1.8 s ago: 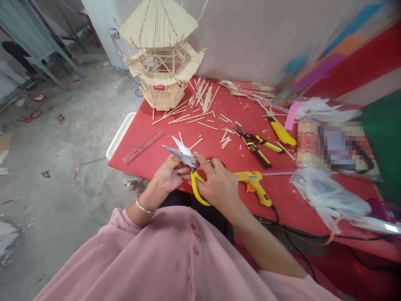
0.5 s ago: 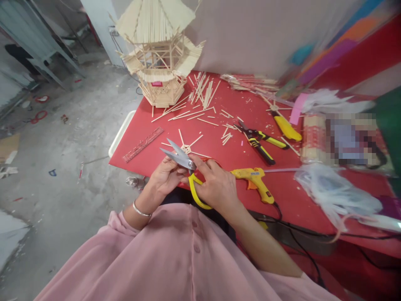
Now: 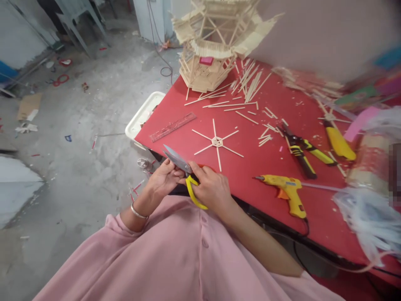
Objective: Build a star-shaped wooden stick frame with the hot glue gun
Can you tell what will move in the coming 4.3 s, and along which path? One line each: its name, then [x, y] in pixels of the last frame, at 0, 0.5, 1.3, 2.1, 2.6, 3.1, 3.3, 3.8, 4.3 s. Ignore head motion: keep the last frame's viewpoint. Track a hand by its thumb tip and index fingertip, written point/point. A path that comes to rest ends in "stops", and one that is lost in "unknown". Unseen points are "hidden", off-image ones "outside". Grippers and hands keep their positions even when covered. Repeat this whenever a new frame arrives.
scissors with yellow and red handles: [189, 173] [187, 175] [189, 176] [263, 135] [268, 134] [268, 134] [268, 134] [267, 135] [266, 129]
short wooden stick piece: hidden hidden hidden hidden [223, 149] [230, 148] [232, 149] [232, 144] [227, 139]
left hand: [179, 161]/[174, 164] [178, 163]/[170, 165] [182, 164]/[175, 165] [216, 148]/[213, 150] [226, 150]/[223, 153] [236, 149]/[228, 150] [233, 148]/[227, 150] [236, 144]/[226, 145] [232, 142]/[223, 140]
right hand: [187, 176]/[191, 161] [179, 179]/[186, 162] [183, 179]/[192, 164] [265, 136]/[270, 132] [226, 149]/[221, 148] [234, 147]/[230, 151] [234, 148]/[232, 153] [267, 145]/[270, 141] [259, 141]/[277, 126]

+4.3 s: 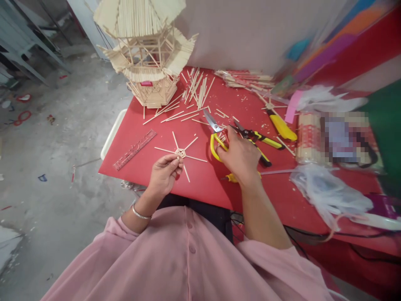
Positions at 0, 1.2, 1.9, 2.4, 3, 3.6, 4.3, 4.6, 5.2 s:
scissors with yellow and red handles: [219, 133] [201, 153] [192, 173] [197, 178] [203, 181] [201, 183] stops
short wooden stick piece: [179, 157] [187, 163] hidden hidden hidden hidden hidden hidden hidden
left hand: [182, 160]/[177, 157] [190, 165]/[185, 165] [182, 161]/[181, 162] [189, 164]/[186, 167] [196, 166]/[190, 169] [195, 167]/[189, 172] [195, 168]/[189, 172] [194, 167]/[189, 171] [190, 167]/[187, 172]
right hand: [215, 145]/[226, 128] [185, 162]/[194, 145] [187, 182]/[194, 162] [191, 184]/[196, 167] [198, 186]/[202, 173] [197, 188]/[201, 174] [195, 187]/[200, 171] [193, 187]/[198, 171] [193, 186]/[196, 172]

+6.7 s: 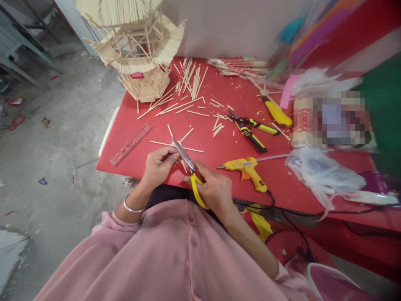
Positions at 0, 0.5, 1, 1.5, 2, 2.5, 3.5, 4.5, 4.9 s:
scissors with yellow and red handles: [193, 169] [213, 127] stops
left hand: [180, 154]/[179, 158] [177, 150]/[177, 153] [177, 150]/[178, 153] [176, 148]/[180, 159] [180, 155]/[183, 157] [169, 153]/[172, 152] [172, 151]/[175, 149] [170, 150]/[173, 151] [169, 150]/[174, 151]
right hand: [188, 173]/[193, 163] [208, 133]/[207, 130] [178, 150]/[174, 150] [179, 152]/[180, 156] [183, 151]/[183, 155] [177, 147]/[178, 149] stops

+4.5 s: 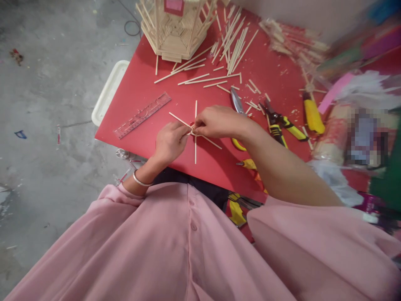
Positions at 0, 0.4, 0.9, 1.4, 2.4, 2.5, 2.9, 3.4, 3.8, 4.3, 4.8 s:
right hand: [196, 131]/[197, 133] [196, 132]/[196, 133] [196, 131]/[200, 135] [195, 133]/[197, 135] [199, 134]/[207, 138] [199, 134]/[207, 139] [196, 134]/[206, 139] [195, 138]/[195, 137] [196, 135]/[201, 139] stops

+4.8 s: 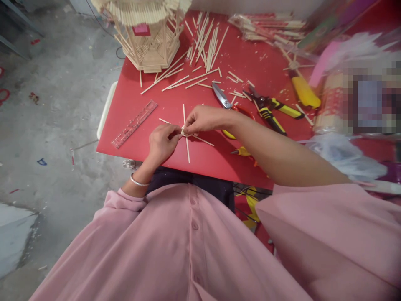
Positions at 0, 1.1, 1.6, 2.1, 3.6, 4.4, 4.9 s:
yellow hot glue gun: [244, 152] [244, 152] [259, 152] [243, 135] [218, 125] stops
left hand: [179, 134]/[181, 134] [176, 130]/[177, 134] [175, 134]/[171, 132] [176, 139]/[173, 139] [171, 140]/[174, 140] stops
right hand: [185, 135]/[189, 137] [219, 137]/[220, 141] [259, 163]/[261, 154] [227, 152]/[239, 140] [213, 137]/[221, 128] [215, 137]/[222, 130] [216, 139]/[223, 131]

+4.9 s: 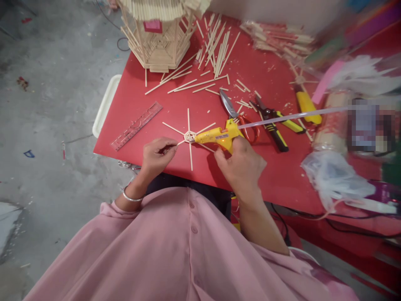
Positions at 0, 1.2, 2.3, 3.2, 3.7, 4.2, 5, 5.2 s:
yellow hot glue gun: [224, 136] [262, 160] [264, 174] stops
left hand: [175, 147]/[178, 147] [177, 145]/[176, 148] [190, 146]/[181, 150] [190, 141]/[186, 147] [189, 144]/[190, 145] [187, 148]/[193, 144] [170, 138]/[177, 132] [170, 138]/[176, 132]
right hand: [221, 149]/[228, 141] [246, 167]/[258, 167] [189, 147]/[188, 149] [191, 145]/[190, 148] [192, 145]/[191, 147] [194, 143]/[194, 144] [196, 138]/[194, 143] [196, 138]/[195, 142]

